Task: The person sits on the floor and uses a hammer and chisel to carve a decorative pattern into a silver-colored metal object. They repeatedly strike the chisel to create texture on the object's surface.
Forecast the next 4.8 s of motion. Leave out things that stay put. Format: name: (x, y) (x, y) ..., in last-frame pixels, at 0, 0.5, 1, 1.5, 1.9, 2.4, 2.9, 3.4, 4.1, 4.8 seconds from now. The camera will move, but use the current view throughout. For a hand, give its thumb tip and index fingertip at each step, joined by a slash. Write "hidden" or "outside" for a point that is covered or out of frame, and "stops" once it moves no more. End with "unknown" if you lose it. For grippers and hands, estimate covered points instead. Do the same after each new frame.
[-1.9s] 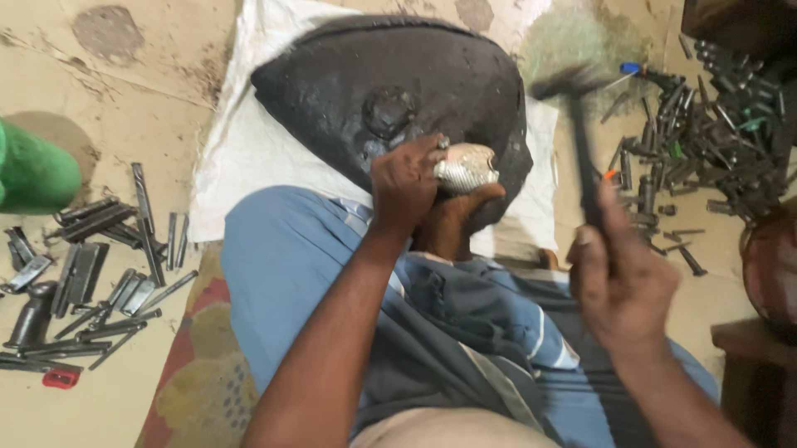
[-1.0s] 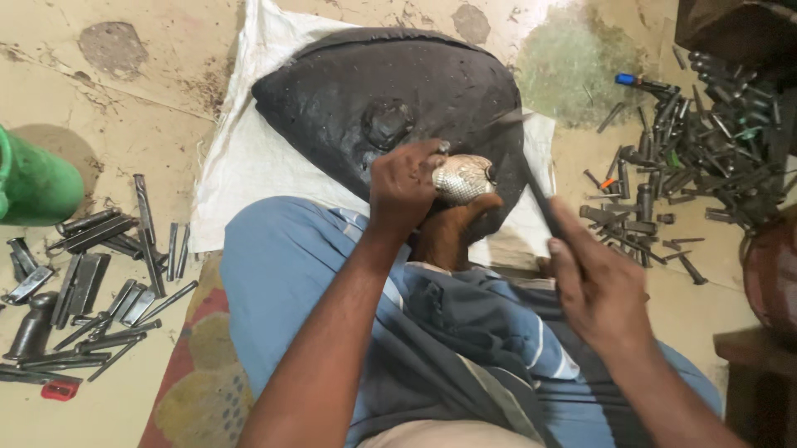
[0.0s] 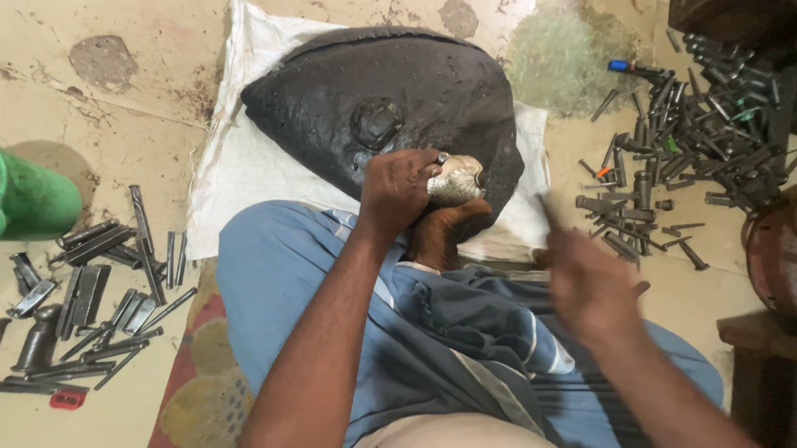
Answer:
black-handled hammer: (548, 212) (583, 180) (508, 193) (593, 165) (563, 146) (542, 155) (511, 163) (564, 213) (566, 214) (571, 206)
short steel chisel with flared head: (440, 161) (434, 155) (435, 159) (435, 148) (437, 150) (425, 144) (424, 177) (423, 167) (419, 164) (419, 158)
left hand: (437, 164)/(430, 156) (432, 158)/(429, 150) (433, 161)/(433, 150) (433, 153)/(436, 141) (435, 155)/(436, 143) (427, 148)/(423, 137) (421, 176)/(423, 172) (428, 176)/(426, 168) (426, 172)/(420, 160) (424, 166)/(417, 151)
right hand: (537, 245)/(540, 191) (593, 234)/(602, 186) (538, 241)/(532, 186) (599, 214)/(612, 166) (549, 222)/(539, 159) (517, 178)/(524, 170) (485, 187)/(495, 173) (558, 223)/(550, 219) (578, 258)/(585, 206) (581, 254)/(588, 209)

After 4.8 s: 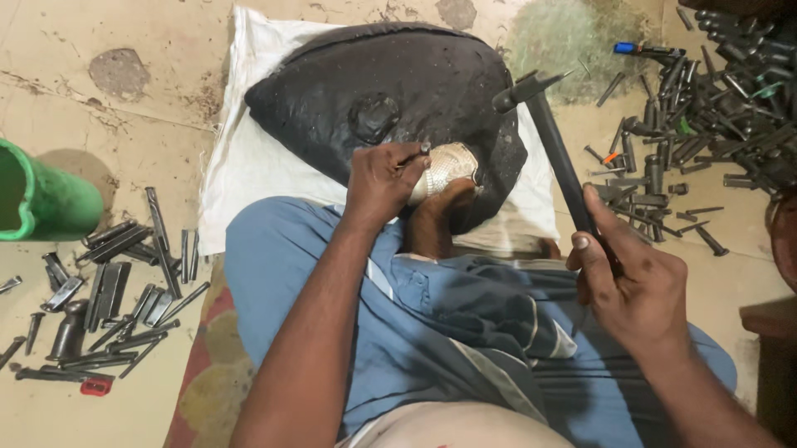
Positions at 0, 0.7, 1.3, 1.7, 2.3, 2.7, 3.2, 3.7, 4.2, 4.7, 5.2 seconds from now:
black-handled hammer: (572, 193) (510, 197) (613, 130) (561, 178) (635, 103) (571, 155) (614, 103) (538, 130) (524, 125) (497, 106) (536, 183)
short steel chisel with flared head: (420, 152) (421, 153) (425, 150) (422, 145) (426, 147) (419, 143) (426, 145) (382, 146) (377, 157) (372, 162) (402, 147)
left hand: (425, 160)/(418, 146) (430, 159)/(423, 149) (432, 160)/(422, 150) (428, 154)/(420, 143) (432, 156)/(426, 143) (427, 148)/(424, 141) (433, 153)/(428, 146) (389, 153)/(385, 150) (386, 161)/(387, 157) (385, 159)/(386, 156) (409, 154)/(403, 143)
right hand: (583, 242)/(590, 195) (537, 243)/(535, 198) (611, 197)/(626, 141) (568, 222)/(572, 173) (618, 187)/(628, 130) (584, 212)/(590, 162) (617, 169)/(639, 100) (516, 163)/(522, 158) (491, 168)/(504, 153) (483, 144)/(500, 131) (533, 217)/(536, 210)

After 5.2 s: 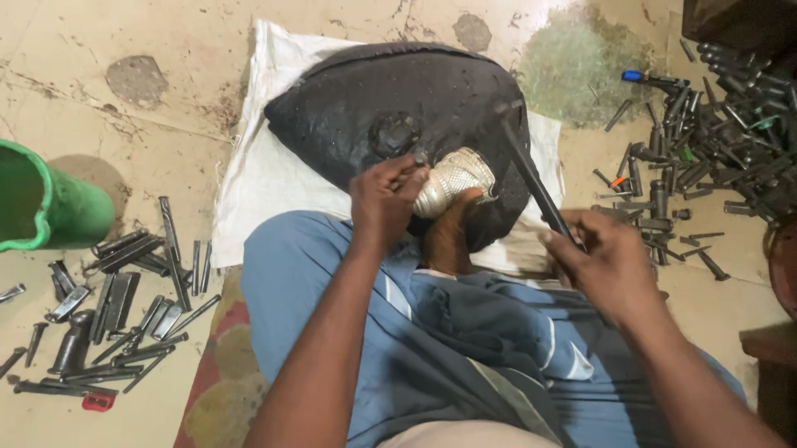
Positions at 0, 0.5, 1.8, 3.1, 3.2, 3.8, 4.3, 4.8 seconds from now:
black-handled hammer: (547, 205) (585, 230) (606, 177) (572, 176) (511, 190) (612, 148) (570, 165) (527, 145)
short steel chisel with flared head: (415, 164) (431, 165) (432, 162) (433, 166) (432, 165) (430, 162) (420, 157) (420, 161)
left hand: (422, 171)/(416, 161) (439, 172)/(431, 162) (440, 169)/(432, 166) (440, 173)/(433, 169) (439, 171)/(432, 164) (439, 168)/(433, 172) (430, 160)/(429, 159) (430, 168)/(429, 168)
right hand: (544, 238)/(545, 231) (589, 269)/(585, 242) (615, 228)/(626, 172) (577, 241)/(568, 209) (547, 242)/(536, 199) (623, 206)/(633, 144) (576, 208)/(579, 159) (502, 170)/(514, 167)

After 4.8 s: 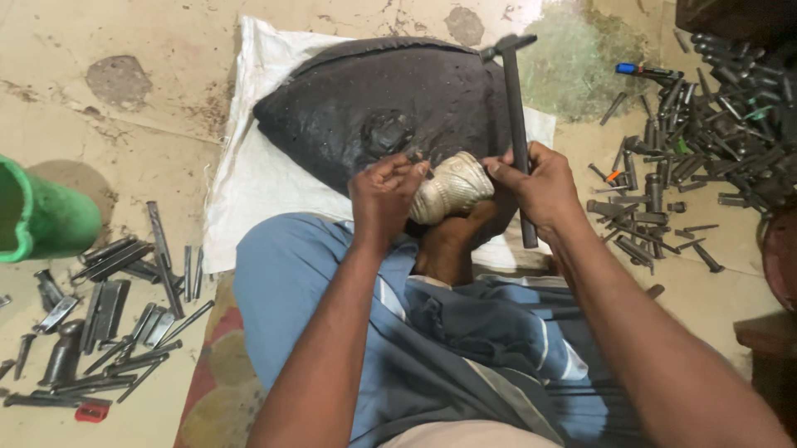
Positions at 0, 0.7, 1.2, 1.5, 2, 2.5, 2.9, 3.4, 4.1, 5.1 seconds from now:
black-handled hammer: (519, 141) (557, 191) (577, 194) (581, 180) (583, 192) (589, 163) (573, 187) (518, 199) (583, 253) (535, 283)
embossed silver vessel: (451, 188) (453, 192) (453, 192) (453, 192) (453, 192) (453, 192) (453, 192) (453, 192) (453, 192) (416, 184)
short steel chisel with flared head: (412, 159) (423, 166) (428, 173) (429, 177) (423, 167) (428, 170) (423, 165) (424, 169) (413, 138) (368, 143)
left hand: (423, 166)/(421, 165) (435, 174)/(431, 169) (438, 180)/(432, 173) (440, 182)/(430, 171) (435, 172)/(430, 165) (436, 177)/(428, 179) (433, 172)/(425, 163) (433, 176)/(427, 165) (417, 147)/(418, 139) (376, 152)/(370, 141)
right hand: (495, 166)/(507, 164) (545, 214)/(551, 185) (580, 236)/(586, 182) (591, 238)/(601, 187) (594, 240)/(602, 190) (607, 223)/(610, 188) (580, 227)/(587, 177) (545, 226)/(538, 185) (575, 273)/(573, 239) (531, 295)/(528, 268)

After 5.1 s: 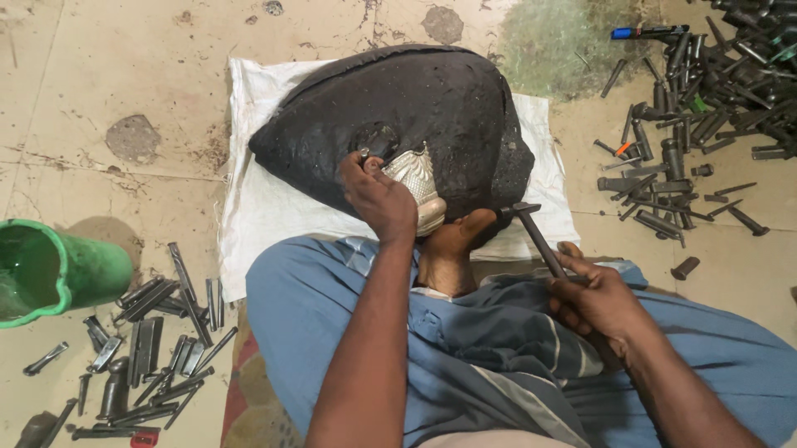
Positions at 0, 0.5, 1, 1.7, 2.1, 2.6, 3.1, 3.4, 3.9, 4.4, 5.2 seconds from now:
black-handled hammer: (558, 271) (555, 273) (530, 236) hidden hidden hidden hidden hidden hidden (561, 235) (558, 248)
short steel chisel with flared head: (364, 157) (370, 156) (215, 329) (221, 379) stops
thin steel chisel: hidden hidden hidden hidden hidden hidden hidden hidden hidden (161, 295) (239, 253)
left hand: (373, 165)/(366, 154) (375, 162)/(369, 153) (227, 315)/(217, 314) (161, 419)/(144, 413) (167, 416)/(160, 390) outside (165, 361)/(149, 347) (205, 298)/(171, 275) (131, 317)/(123, 305) (152, 312)/(160, 295) (223, 246)/(225, 243)
right hand: (554, 284)/(549, 257) (554, 291)/(555, 261) (471, 168)/(475, 162) (471, 179)/(475, 166) (472, 177)/(474, 162) (473, 177)/(474, 160) (466, 176)/(467, 156) (467, 173)/(467, 149) (461, 173)/(460, 146) (555, 252)/(564, 227) (566, 258)/(567, 245)

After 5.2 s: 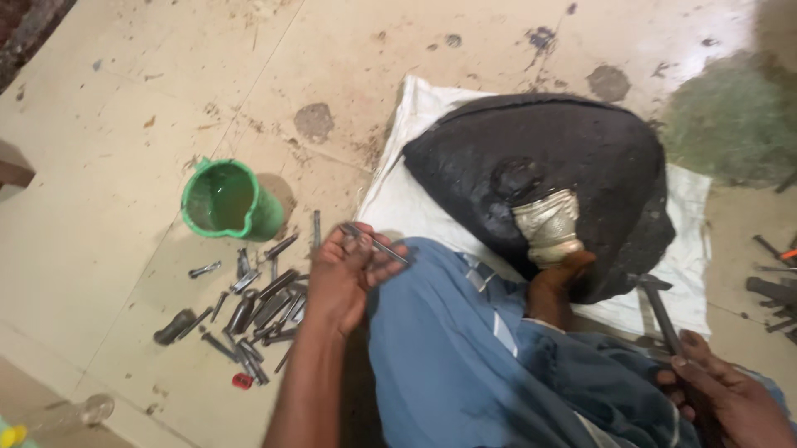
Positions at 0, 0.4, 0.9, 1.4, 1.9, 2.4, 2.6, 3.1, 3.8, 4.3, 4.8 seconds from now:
black-handled hammer: (675, 348) (685, 358) (725, 363) (734, 331) (669, 278) (783, 220) (673, 261) (660, 270) (715, 311) (790, 283) (720, 310)
thin steel chisel: (376, 245) (453, 256) (533, 212) (545, 215) (550, 215) (556, 216) (556, 216) (555, 217) (562, 217) (558, 218) (551, 222)
left hand: (367, 235)/(368, 233) (456, 253)/(450, 244) (546, 223)/(543, 218) (557, 224)/(552, 223) (560, 225)/(553, 222) (559, 224)/(555, 223) (559, 224)/(556, 219) (562, 225)/(553, 225) (565, 223)/(560, 216) (559, 222)/(555, 216) (551, 228)/(550, 214)
right hand: (684, 362)/(687, 349) (689, 386)/(696, 391) (723, 411)/(733, 379) (755, 400)/(769, 338) (721, 357)/(702, 282) (794, 355)/outside (719, 336)/(707, 268) (718, 364)/(692, 284) (738, 374)/(746, 319) (763, 350)/(777, 311) (737, 376)/(756, 327)

